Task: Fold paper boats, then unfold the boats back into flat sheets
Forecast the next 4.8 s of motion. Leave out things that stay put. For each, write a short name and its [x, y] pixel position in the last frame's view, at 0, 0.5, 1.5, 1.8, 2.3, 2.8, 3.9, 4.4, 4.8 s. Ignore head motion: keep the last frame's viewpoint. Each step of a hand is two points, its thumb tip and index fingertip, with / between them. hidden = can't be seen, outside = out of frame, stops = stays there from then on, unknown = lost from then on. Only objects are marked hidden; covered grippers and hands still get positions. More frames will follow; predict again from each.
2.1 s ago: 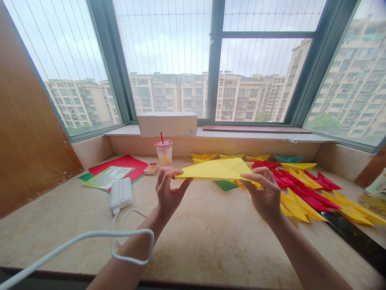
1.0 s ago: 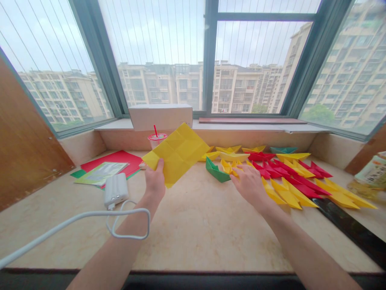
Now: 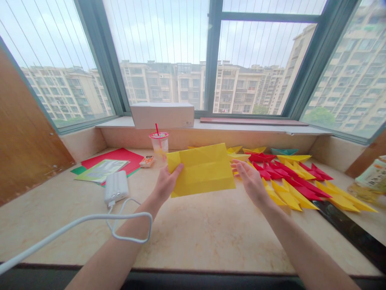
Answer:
yellow origami paper: [201, 170] [213, 184] [208, 196] [203, 210] [201, 196] [202, 202] [204, 204] [213, 203] [208, 180]
left hand: [185, 165]/[185, 162] [197, 177]/[198, 166] [202, 191]/[208, 178] [205, 198]/[213, 192] [199, 182]/[202, 174] [202, 190]/[206, 182] [208, 192]/[212, 186] [211, 200]/[216, 182] [203, 182]/[199, 164]
right hand: [237, 165]/[232, 161] [228, 174]/[224, 167] [217, 191]/[212, 182] [214, 198]/[207, 197] [219, 203]/[213, 182] [222, 204]/[214, 187] [212, 203]/[210, 206] [220, 185]/[223, 170] [220, 181]/[217, 168]

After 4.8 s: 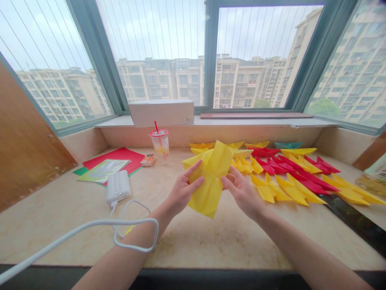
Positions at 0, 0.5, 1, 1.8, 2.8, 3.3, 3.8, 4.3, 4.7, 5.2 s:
yellow origami paper: [210, 177] [217, 174] [211, 185] [212, 186] [207, 186] [207, 187] [191, 171] [197, 168] [211, 160] [214, 161]
left hand: [205, 179]/[201, 161] [206, 180]/[206, 165] [212, 195]/[221, 185] [207, 184]/[217, 179] [201, 178]/[216, 183] [211, 191]/[218, 182] [189, 168]/[191, 161] [193, 171]/[196, 160] [189, 170]/[185, 155] [194, 173]/[192, 177]
right hand: [223, 178]/[219, 165] [220, 186]/[212, 178] [217, 193]/[208, 186] [217, 193]/[209, 175] [219, 185]/[212, 175] [221, 186]/[211, 178] [220, 193]/[207, 181] [221, 191]/[214, 184] [237, 170]/[231, 168] [241, 168]/[238, 166]

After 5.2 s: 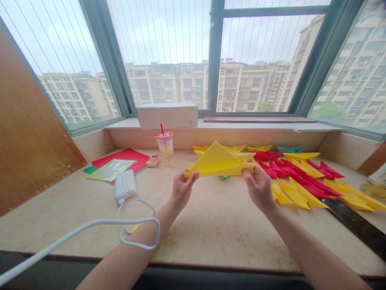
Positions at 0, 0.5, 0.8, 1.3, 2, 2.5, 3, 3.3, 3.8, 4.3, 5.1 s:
yellow origami paper: [217, 162] [214, 161] [217, 160] [214, 160] [219, 161] [219, 159] [214, 162] [213, 161] [217, 162] [220, 164] [205, 164]
left hand: [197, 173]/[196, 177] [193, 169]/[188, 165] [194, 171]/[194, 164] [190, 167]/[187, 167] [193, 171]/[197, 162] [192, 168]/[192, 168] [191, 166]/[188, 166] [190, 165]/[189, 164] [195, 173]/[197, 166] [198, 177]/[202, 170] [211, 179]/[213, 174]
right hand: [243, 170]/[240, 167] [240, 169]/[242, 167] [244, 166]/[245, 161] [240, 170]/[239, 162] [245, 166]/[239, 164] [245, 166]/[245, 157] [239, 169]/[238, 164] [236, 174]/[234, 163] [241, 172]/[239, 162] [246, 171]/[243, 166] [216, 194]/[207, 181]

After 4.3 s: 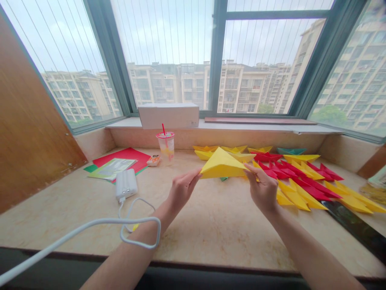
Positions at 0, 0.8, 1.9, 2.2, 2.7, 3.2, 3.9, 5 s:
yellow origami paper: [221, 164] [206, 164] [222, 184] [225, 188] [214, 173] [214, 169] [218, 180] [219, 187]
left hand: [199, 177]/[203, 170] [212, 179]/[214, 174] [214, 185]/[214, 187] [217, 189]/[218, 189] [205, 175]/[207, 177] [204, 176]/[209, 175] [207, 181]/[209, 176] [208, 183]/[213, 171]
right hand: [246, 172]/[244, 166] [217, 194]/[208, 181] [233, 173]/[226, 181] [236, 171]/[227, 180] [234, 176]/[232, 160] [224, 187]/[220, 172] [233, 181]/[224, 182] [229, 179]/[223, 173]

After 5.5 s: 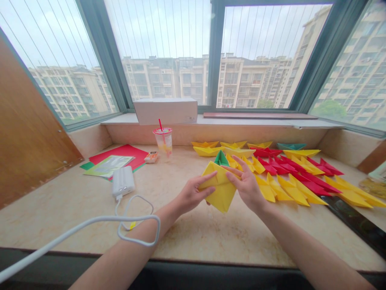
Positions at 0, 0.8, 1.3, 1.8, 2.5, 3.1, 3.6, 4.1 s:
yellow origami paper: [219, 186] [214, 175] [218, 179] [221, 185] [220, 179] [216, 177] [211, 177] [217, 178]
left hand: [216, 191]/[217, 173] [209, 178]/[206, 161] [215, 190]/[215, 170] [218, 194]/[221, 196] [213, 188]/[216, 169] [212, 188]/[209, 164] [216, 198]/[223, 183] [212, 179]/[221, 178]
right hand: [228, 172]/[232, 156] [218, 186]/[213, 183] [221, 184]/[215, 192] [226, 184]/[227, 201] [229, 179]/[226, 181] [224, 187]/[223, 188] [220, 192]/[207, 188] [225, 187]/[223, 170]

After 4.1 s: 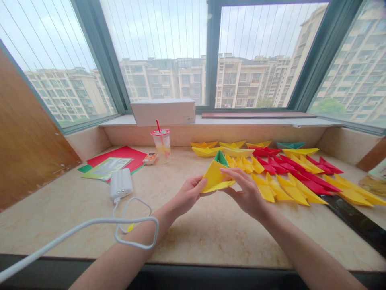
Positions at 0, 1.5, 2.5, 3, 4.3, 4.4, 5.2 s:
yellow origami paper: [215, 179] [219, 173] [214, 176] [214, 176] [216, 194] [216, 193] [214, 175]
left hand: [210, 180]/[219, 179] [214, 188]/[212, 168] [210, 181]/[214, 176] [209, 188]/[215, 175] [218, 195]/[218, 189] [217, 192]/[215, 188] [198, 174]/[198, 174]
right hand: [223, 188]/[220, 171] [220, 183]/[216, 178] [225, 183]/[220, 168] [231, 179]/[219, 172] [216, 185]/[216, 184] [218, 183]/[218, 182] [238, 169]/[234, 163]

